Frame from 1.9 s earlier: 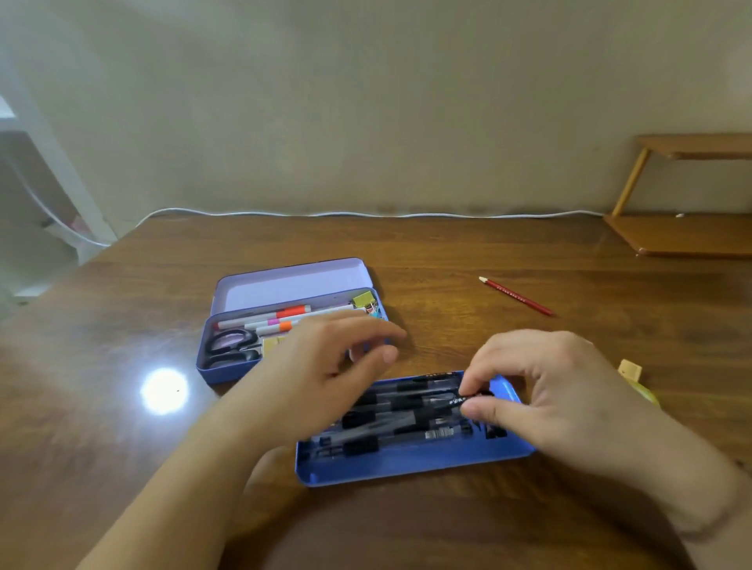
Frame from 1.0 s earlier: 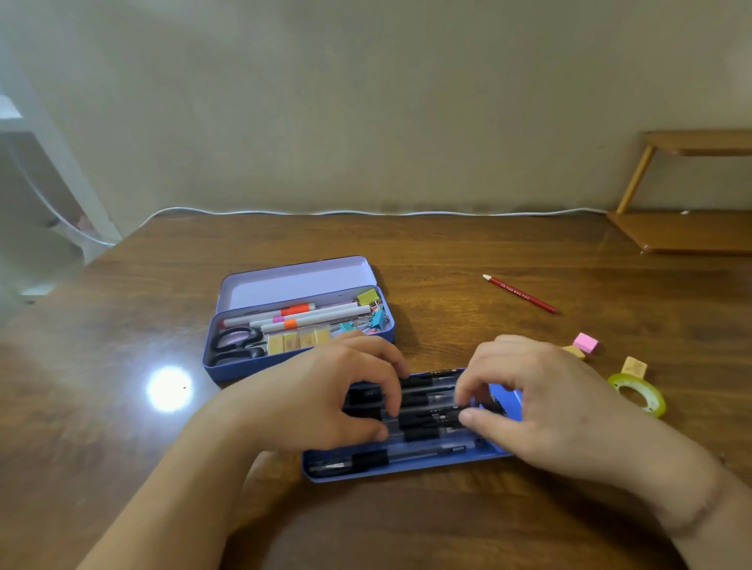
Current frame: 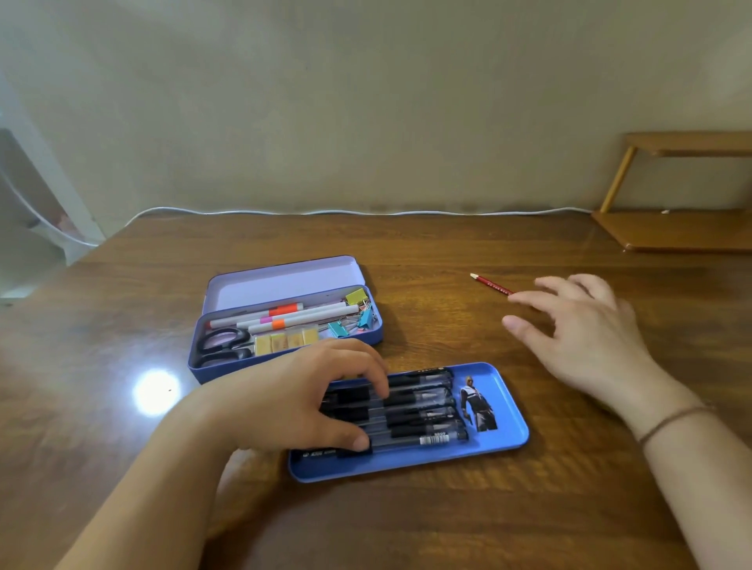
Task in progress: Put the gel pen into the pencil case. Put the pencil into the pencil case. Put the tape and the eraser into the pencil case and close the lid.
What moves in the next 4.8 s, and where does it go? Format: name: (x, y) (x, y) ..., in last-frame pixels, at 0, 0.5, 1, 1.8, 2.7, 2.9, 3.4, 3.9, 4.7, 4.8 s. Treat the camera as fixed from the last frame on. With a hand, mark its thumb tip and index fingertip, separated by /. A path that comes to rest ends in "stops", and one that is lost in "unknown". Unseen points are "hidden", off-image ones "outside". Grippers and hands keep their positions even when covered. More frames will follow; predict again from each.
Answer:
red pencil: (505, 291) (498, 314) (437, 366) (416, 450) stops
yellow-green tape roll: (614, 390) (614, 390) (614, 390) (614, 390) (608, 388) (588, 376) (479, 395) (469, 377) stops
tan eraser: hidden hidden hidden (550, 351) (521, 342) (521, 342) (521, 344) (521, 346) (473, 405) (473, 405)
left hand: (377, 443)/(396, 399) (374, 440)/(392, 394) (373, 440)/(391, 393) (404, 481)/(429, 373) (414, 483)/(442, 375) (413, 479)/(441, 374) (412, 477)/(440, 374) (411, 470)/(437, 369) (463, 484)/(474, 360) (462, 485)/(471, 359)
right hand: (502, 314)/(505, 298) (517, 317)/(513, 296) (478, 370)/(473, 363) (547, 356)/(535, 326) (587, 427)/(578, 372) (565, 401)/(558, 360) (467, 418)/(450, 368) (520, 349)/(513, 334) (494, 408)/(492, 374) (563, 379)/(547, 328)

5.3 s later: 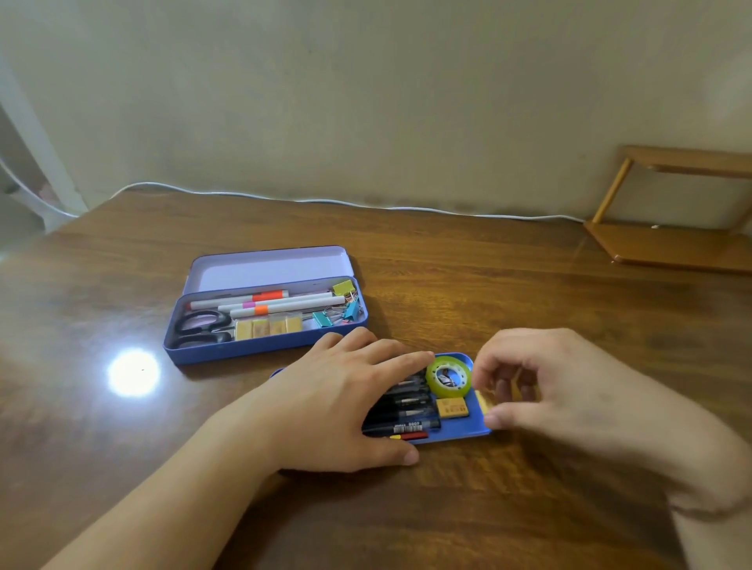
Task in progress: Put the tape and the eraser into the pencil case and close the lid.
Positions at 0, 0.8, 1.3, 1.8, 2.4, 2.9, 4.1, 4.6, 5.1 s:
black gel pen: (370, 417) (370, 417) (370, 417) (370, 417) (370, 417) (365, 413) (247, 320) (249, 322) hidden
red pencil: (398, 437) (398, 437) (398, 437) (398, 437) (398, 437) (388, 441) (259, 333) (263, 335) hidden
yellow-green tape roll: (449, 377) (449, 377) (449, 377) (449, 377) (449, 377) (465, 372) (331, 288) (333, 287) hidden
tan eraser: (452, 408) (452, 408) (452, 408) (452, 408) (452, 408) (461, 402) (327, 307) (329, 308) hidden
tan eraser: (484, 403) (479, 402) (479, 402) (479, 402) (484, 405) (489, 407) (351, 309) (351, 310) hidden
pink eraser: (534, 343) (506, 342) (459, 412) (459, 416) (465, 415) (466, 417) (333, 318) (335, 318) hidden
blue pencil case tray: (384, 403) (383, 394) (381, 393) (383, 394) (391, 394) (390, 396) (271, 311) (273, 311) hidden
blue tin pencil case with hinged lid: (267, 308) (267, 308) (267, 308) (267, 308) (267, 308) (267, 308) (267, 308) (270, 301) (288, 311)
left hand: (427, 453)/(444, 342) (412, 435)/(424, 324) (411, 434)/(420, 328) (410, 437)/(421, 331) (413, 439)/(419, 338) (335, 454)/(350, 327) (211, 355)/(211, 255) (158, 251)/(175, 238) (245, 320)/(250, 280)
right hand: (480, 427)/(472, 398) (509, 337)/(497, 332) (444, 400)/(446, 399) (451, 414)/(440, 401) (439, 431)/(438, 368) (456, 451)/(441, 304) (331, 325)/(321, 248) (320, 232)/(339, 226) (322, 298)/(321, 286)

